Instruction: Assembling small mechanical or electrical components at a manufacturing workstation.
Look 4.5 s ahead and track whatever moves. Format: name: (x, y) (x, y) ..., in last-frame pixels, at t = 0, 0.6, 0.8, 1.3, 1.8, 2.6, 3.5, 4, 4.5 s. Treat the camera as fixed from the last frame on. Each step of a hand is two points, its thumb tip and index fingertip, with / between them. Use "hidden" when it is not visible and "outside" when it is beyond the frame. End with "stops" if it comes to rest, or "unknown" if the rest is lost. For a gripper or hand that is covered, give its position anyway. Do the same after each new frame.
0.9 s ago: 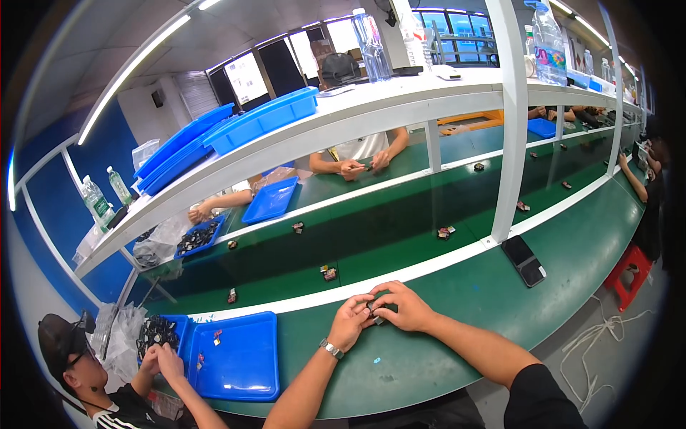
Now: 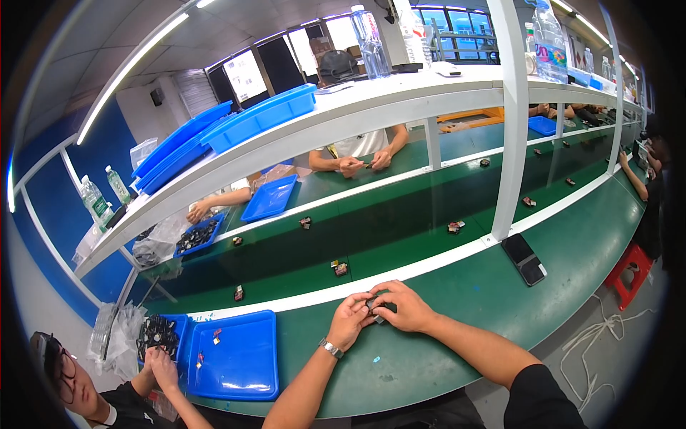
small black component with ribbon connectors: (375, 308) (375, 308) (377, 308) (379, 305) (370, 302) (376, 305) (377, 300) (377, 296) (385, 295)

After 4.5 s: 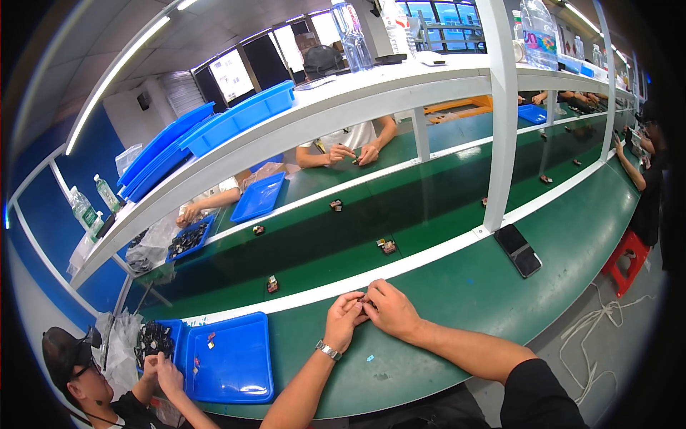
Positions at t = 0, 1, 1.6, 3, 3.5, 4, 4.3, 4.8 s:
small black component with ribbon connectors: (366, 304) (371, 280) (395, 238) stops
small black component with ribbon connectors: (387, 247) (387, 247) (398, 239) (342, 310) (343, 306) (346, 308) stops
left hand: (359, 303)/(361, 294) (351, 300)/(347, 287) (358, 300)/(361, 295) (353, 306)/(358, 296) (361, 318)/(362, 297) (356, 312)/(358, 299) stops
right hand: (367, 305)/(371, 298) (372, 271)/(376, 267) (397, 244)/(415, 230) (370, 315)/(364, 309) (365, 314)/(364, 310) (365, 319)/(362, 313) (363, 313)/(360, 308) (361, 315)/(357, 309)

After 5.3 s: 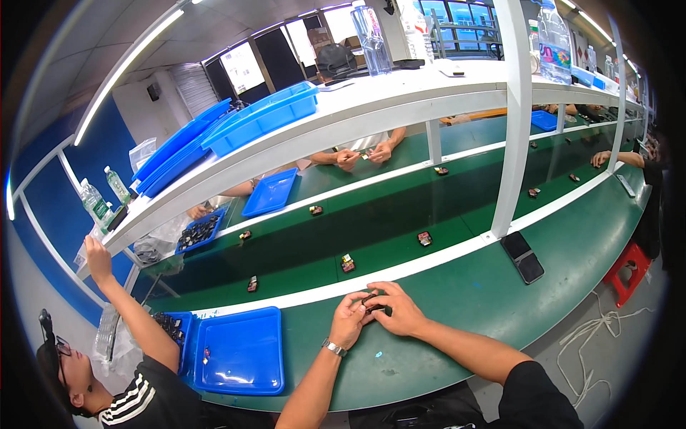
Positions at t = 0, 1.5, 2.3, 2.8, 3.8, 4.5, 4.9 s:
small black component with ribbon connectors: (371, 304) (372, 310) (375, 310) (406, 249) (420, 243) stops
small black component with ribbon connectors: (347, 263) (347, 263) (347, 263) (347, 263) (368, 315) (366, 309) (368, 308)
right hand: (373, 313)/(368, 305) (375, 307)/(375, 301) (375, 305)/(373, 298) (410, 239)/(413, 234) (379, 315)/(369, 293) (378, 309)/(371, 305) (380, 314)/(377, 311)

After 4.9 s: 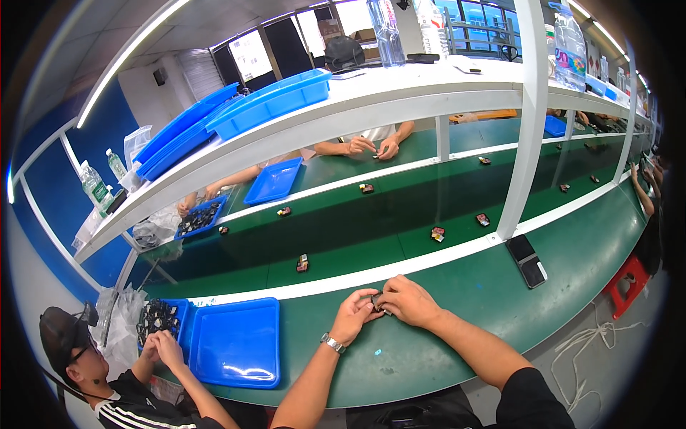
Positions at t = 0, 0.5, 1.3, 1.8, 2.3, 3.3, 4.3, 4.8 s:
small black component with ribbon connectors: (378, 302) (378, 305) (377, 304) (361, 309) (365, 308) stops
right hand: (385, 308)/(383, 305) (385, 309)/(384, 305) (377, 310)/(374, 304) (374, 309)/(371, 302) (384, 303)/(379, 297) (374, 308)/(368, 301) (373, 306)/(374, 300) (373, 301)/(374, 293)

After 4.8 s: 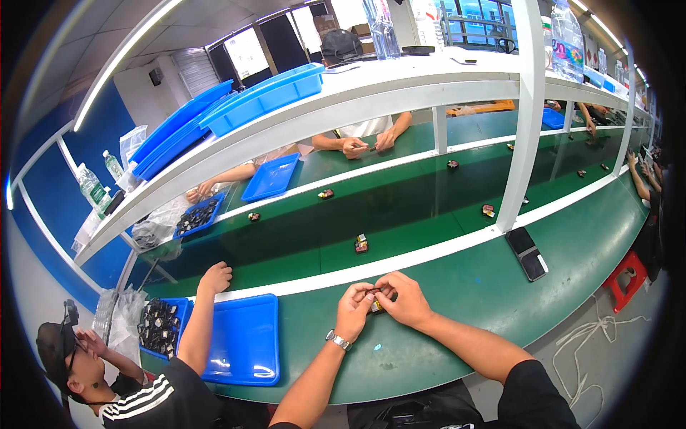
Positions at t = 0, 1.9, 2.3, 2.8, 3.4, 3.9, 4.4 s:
small black component with ribbon connectors: (376, 300) (423, 227) stops
small black component with ribbon connectors: (361, 243) (362, 312) (364, 303) (358, 301) (374, 296) (366, 294) (363, 297)
left hand: (371, 295)/(371, 287) (365, 295)/(376, 289) (363, 296)/(365, 284) (367, 293)/(370, 281) (380, 289)/(382, 277) (368, 303)/(368, 284) (359, 301)/(361, 286)
right hand: (378, 294)/(379, 286) (384, 309)/(370, 294) (375, 301)/(369, 290) (376, 295)/(369, 287) (393, 292)/(388, 286) (375, 301)/(372, 297) (369, 303)/(366, 299)

